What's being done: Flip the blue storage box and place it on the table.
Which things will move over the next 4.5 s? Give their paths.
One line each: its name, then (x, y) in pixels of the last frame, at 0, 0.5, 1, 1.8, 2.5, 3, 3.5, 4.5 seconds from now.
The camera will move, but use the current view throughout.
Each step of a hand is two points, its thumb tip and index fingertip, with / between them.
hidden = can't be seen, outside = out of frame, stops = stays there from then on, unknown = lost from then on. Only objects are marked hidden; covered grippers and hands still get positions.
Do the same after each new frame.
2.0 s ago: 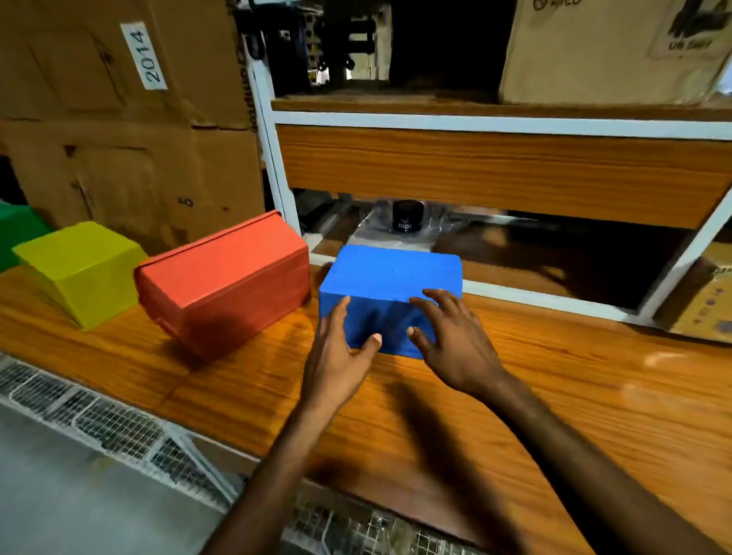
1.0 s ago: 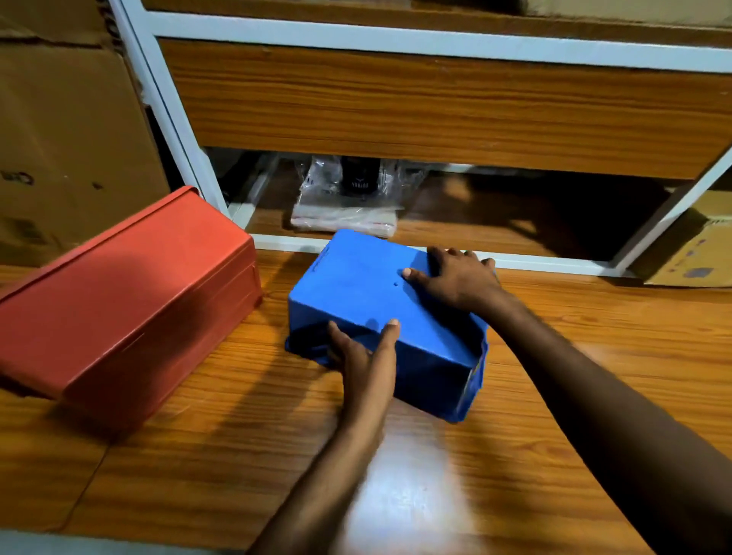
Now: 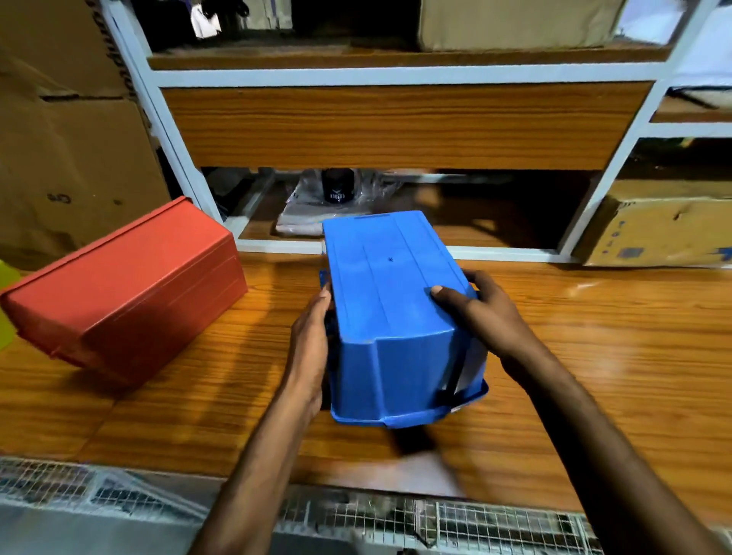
blue plastic storage box: (399, 320) (551, 341) outside outside outside outside outside outside
left hand: (331, 295)/(340, 284) (499, 319)/(492, 288) outside/(723, 303) outside outside outside outside outside
right hand: (431, 289)/(446, 275) (615, 329)/(619, 301) outside outside outside outside outside outside

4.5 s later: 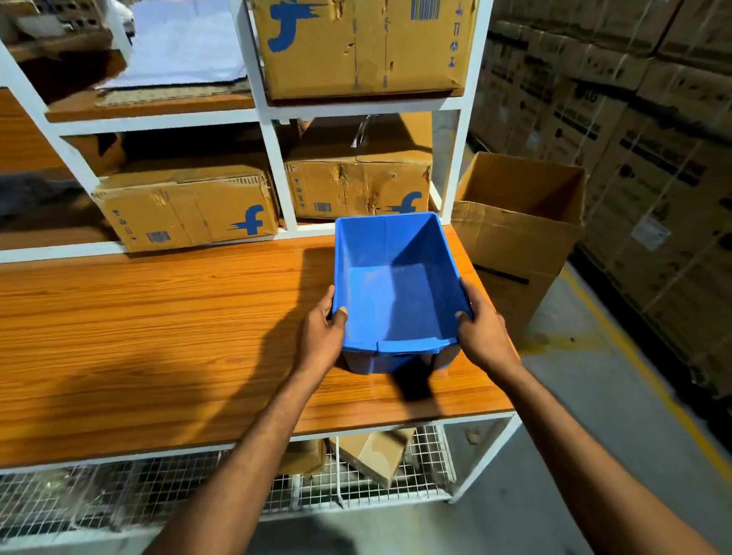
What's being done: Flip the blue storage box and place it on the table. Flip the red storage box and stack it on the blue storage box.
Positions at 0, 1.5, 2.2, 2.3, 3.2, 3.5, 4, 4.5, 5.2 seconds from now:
blue plastic storage box: (398, 292) (315, 272) (322, 269) stops
left hand: (341, 311)/(330, 289) (247, 288)/(244, 267) (101, 351)/(74, 319) (30, 404)/outside outside outside outside outside outside
right hand: (464, 314)/(461, 276) (358, 285)/(354, 248) (176, 339)/(177, 313) (108, 383)/(110, 354) outside outside outside outside outside

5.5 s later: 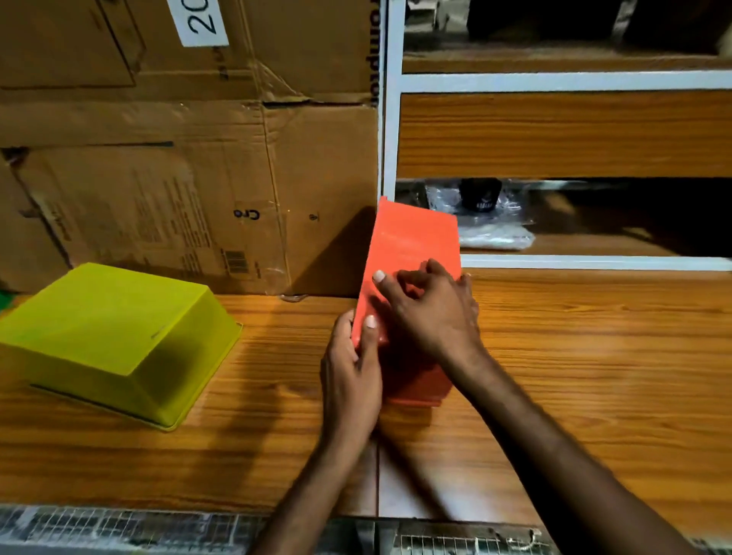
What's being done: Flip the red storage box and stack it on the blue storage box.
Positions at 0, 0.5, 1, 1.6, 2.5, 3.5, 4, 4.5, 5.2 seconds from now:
red plastic storage box: (412, 298) (437, 297) (419, 294) (432, 274) (472, 302) outside outside outside outside
left hand: (370, 319)/(374, 311) (415, 337)/(423, 309) (373, 318)/(374, 311) (415, 305)/(414, 296) (477, 327)/(467, 299) outside outside outside outside
right hand: (377, 275)/(396, 280) (467, 289)/(463, 272) (488, 312)/(484, 247) (541, 315)/(523, 243) (610, 358)/(592, 326) outside outside outside outside

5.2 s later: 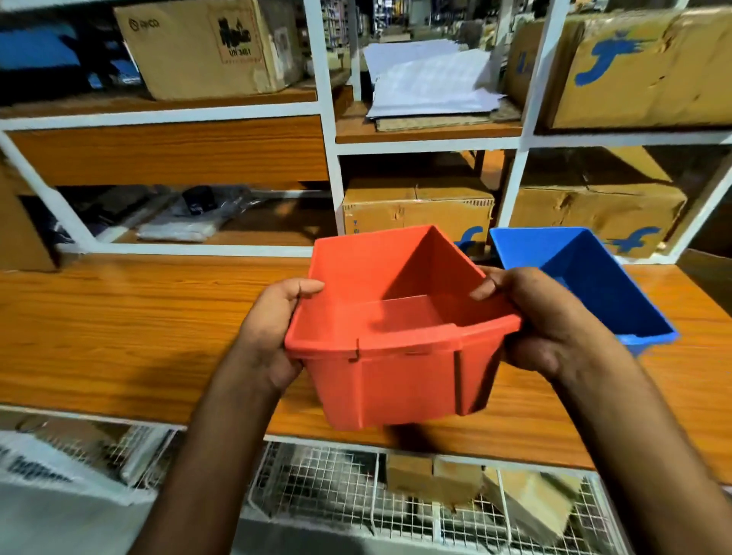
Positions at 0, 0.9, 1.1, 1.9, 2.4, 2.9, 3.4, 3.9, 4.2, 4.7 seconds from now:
red plastic storage box: (398, 326) (565, 229) (610, 226) (592, 257) (574, 276) (572, 283) (573, 283) (578, 284) stops
left hand: (323, 291)/(346, 293) (495, 264)/(481, 207) (542, 251)/(528, 198) (552, 256)/(538, 228) (525, 289)/(512, 254) (525, 292)/(514, 254) (526, 292)/(513, 256) (539, 278)/(507, 252) (528, 302)/(500, 272) (362, 486)/(319, 434)
right hand: (473, 305)/(442, 278) (699, 285)/(705, 188) outside (702, 271)/(665, 232) (677, 297)/(642, 259) (667, 301)/(647, 262) (665, 299)/(644, 264) (667, 300)/(661, 258) (627, 306)/(611, 272) (406, 467)/(387, 429)

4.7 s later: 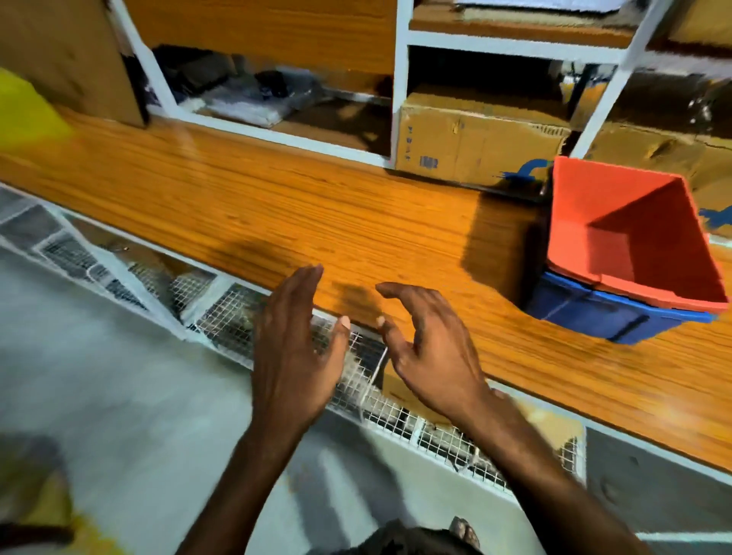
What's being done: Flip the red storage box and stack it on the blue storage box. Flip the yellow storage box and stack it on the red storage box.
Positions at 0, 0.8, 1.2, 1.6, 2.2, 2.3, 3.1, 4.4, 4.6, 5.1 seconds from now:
yellow plastic storage box: (23, 112) (23, 112) (23, 112) (23, 112) (23, 112) (23, 112) (14, 113) outside outside outside
left hand: (334, 323)/(309, 272) (36, 239)/(2, 208) outside outside outside outside outside outside outside outside
right hand: (374, 321)/(368, 289) (78, 241)/(71, 216) outside outside outside outside outside/(25, 79) outside outside outside

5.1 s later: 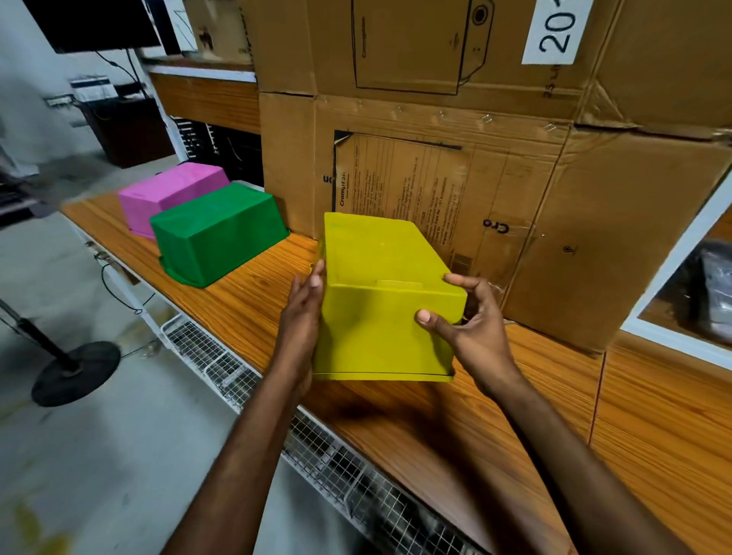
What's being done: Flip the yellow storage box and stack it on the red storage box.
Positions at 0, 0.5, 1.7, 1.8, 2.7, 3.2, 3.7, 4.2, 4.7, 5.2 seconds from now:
yellow plastic storage box: (384, 300) (375, 292) (343, 268) (356, 264) (407, 328) (475, 396) outside hidden hidden hidden
left hand: (320, 269)/(319, 258) (317, 275)/(317, 299) (369, 249)/(369, 246) (333, 254)/(323, 242) (338, 287)/(342, 274) (393, 356)/(393, 346) outside unknown
right hand: (425, 318)/(448, 283) (422, 315)/(441, 296) (409, 278)/(417, 266) (420, 277)/(427, 266) (470, 310)/(477, 290) (563, 367)/(550, 341) outside unknown

